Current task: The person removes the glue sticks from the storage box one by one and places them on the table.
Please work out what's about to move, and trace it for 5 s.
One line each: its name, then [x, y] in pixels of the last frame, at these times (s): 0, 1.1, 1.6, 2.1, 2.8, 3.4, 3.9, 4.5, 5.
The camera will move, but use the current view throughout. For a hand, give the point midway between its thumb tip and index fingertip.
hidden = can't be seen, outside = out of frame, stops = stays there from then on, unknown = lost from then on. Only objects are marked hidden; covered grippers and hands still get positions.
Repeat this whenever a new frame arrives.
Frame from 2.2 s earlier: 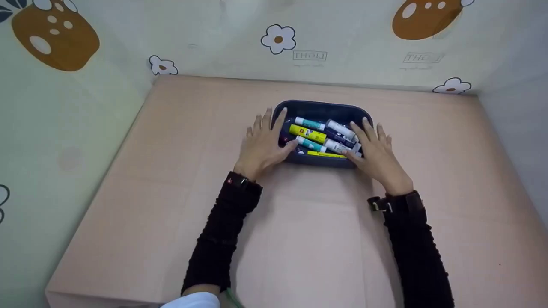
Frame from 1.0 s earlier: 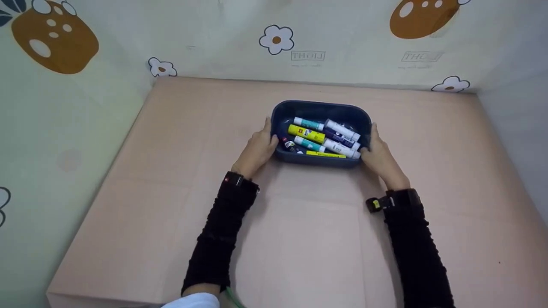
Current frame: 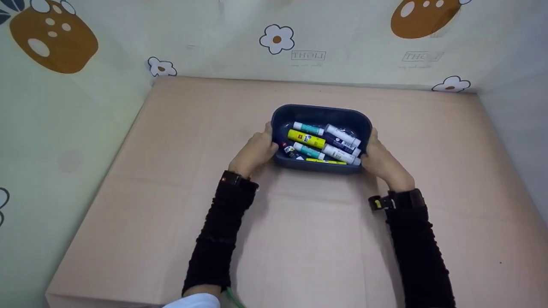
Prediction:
dark blue storage box: [321, 139] [320, 155] [322, 159] stops
white glue stick: [341, 155] [342, 173] [342, 177] [342, 178] [335, 174] [333, 174] [337, 172] [359, 159] [389, 155]
dark purple glue stick: [341, 145] [342, 161] [342, 165] [343, 164] [347, 161] stops
yellow glue stick: [326, 162] [327, 180] [325, 185] stops
teal and white glue stick: [309, 151] [309, 168] stops
left hand: [268, 135] [266, 157] [266, 163] [266, 157] [269, 144] stops
right hand: [367, 142] [371, 161] [372, 166] [367, 168] [338, 179] [336, 181] [339, 179] [353, 160] [384, 152]

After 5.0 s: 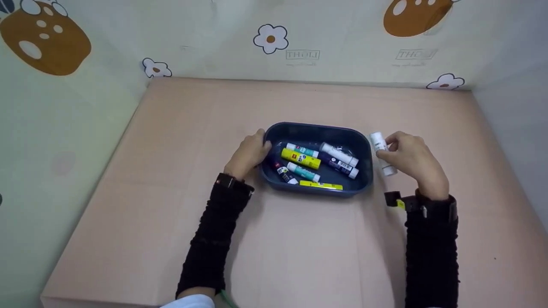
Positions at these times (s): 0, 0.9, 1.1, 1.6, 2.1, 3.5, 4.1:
white glue stick: [383, 154] [389, 172] stops
dark purple glue stick: [339, 165] [339, 165] [339, 165] [339, 165] [339, 165] [339, 165] [324, 167]
right hand: [379, 151] [385, 174] [385, 176] [386, 165] [382, 143] [333, 162] [326, 169]

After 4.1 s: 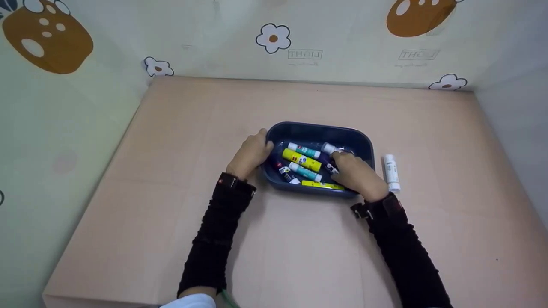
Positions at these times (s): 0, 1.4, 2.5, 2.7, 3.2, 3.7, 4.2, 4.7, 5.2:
dark purple glue stick: [330, 167] [352, 156] [397, 156] [402, 160] [408, 166] [406, 168] stops
right hand: [328, 169] [348, 154] [390, 157] [396, 162] [402, 167] [400, 169] [399, 171] [400, 165] [386, 144]

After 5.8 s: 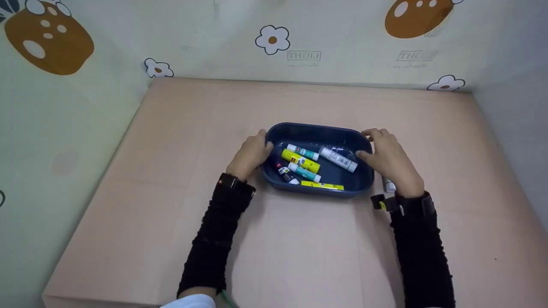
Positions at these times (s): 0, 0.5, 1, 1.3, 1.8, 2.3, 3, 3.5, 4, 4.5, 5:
yellow glue stick: [323, 186] [323, 186] [323, 186] [323, 186] [311, 184] [313, 185] [331, 179] [361, 162] [393, 154] [421, 157] [422, 166]
right hand: [358, 145] [334, 156] [316, 175] [313, 184] [315, 188] [318, 191] [326, 182] [357, 165] [386, 156] [416, 158] [419, 165]

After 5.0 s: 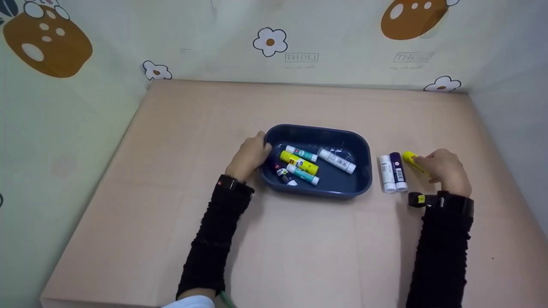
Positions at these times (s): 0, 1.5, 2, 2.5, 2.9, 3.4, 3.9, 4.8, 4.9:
teal and white glue stick: [302, 175] [302, 175] [302, 175] [302, 175] [302, 175] [302, 174] [304, 172] [345, 147] [354, 145]
right hand: [416, 166] [408, 159] [383, 147] [348, 153] [310, 176] [302, 179] [305, 177] [350, 156] [358, 154]

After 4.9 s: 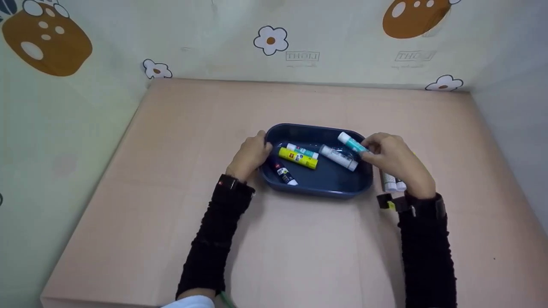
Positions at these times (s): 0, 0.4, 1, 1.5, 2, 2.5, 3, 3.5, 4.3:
teal and white glue stick: [355, 145] [400, 145] [431, 164] [421, 174] stops
left hand: [265, 146] [265, 145] [265, 144] [265, 145] [264, 146] [264, 146] [264, 146] [263, 144] [262, 133]
right hand: [359, 153] [401, 153] [430, 172] [421, 182] [419, 162] [374, 143] [361, 154] [362, 152] [358, 149]

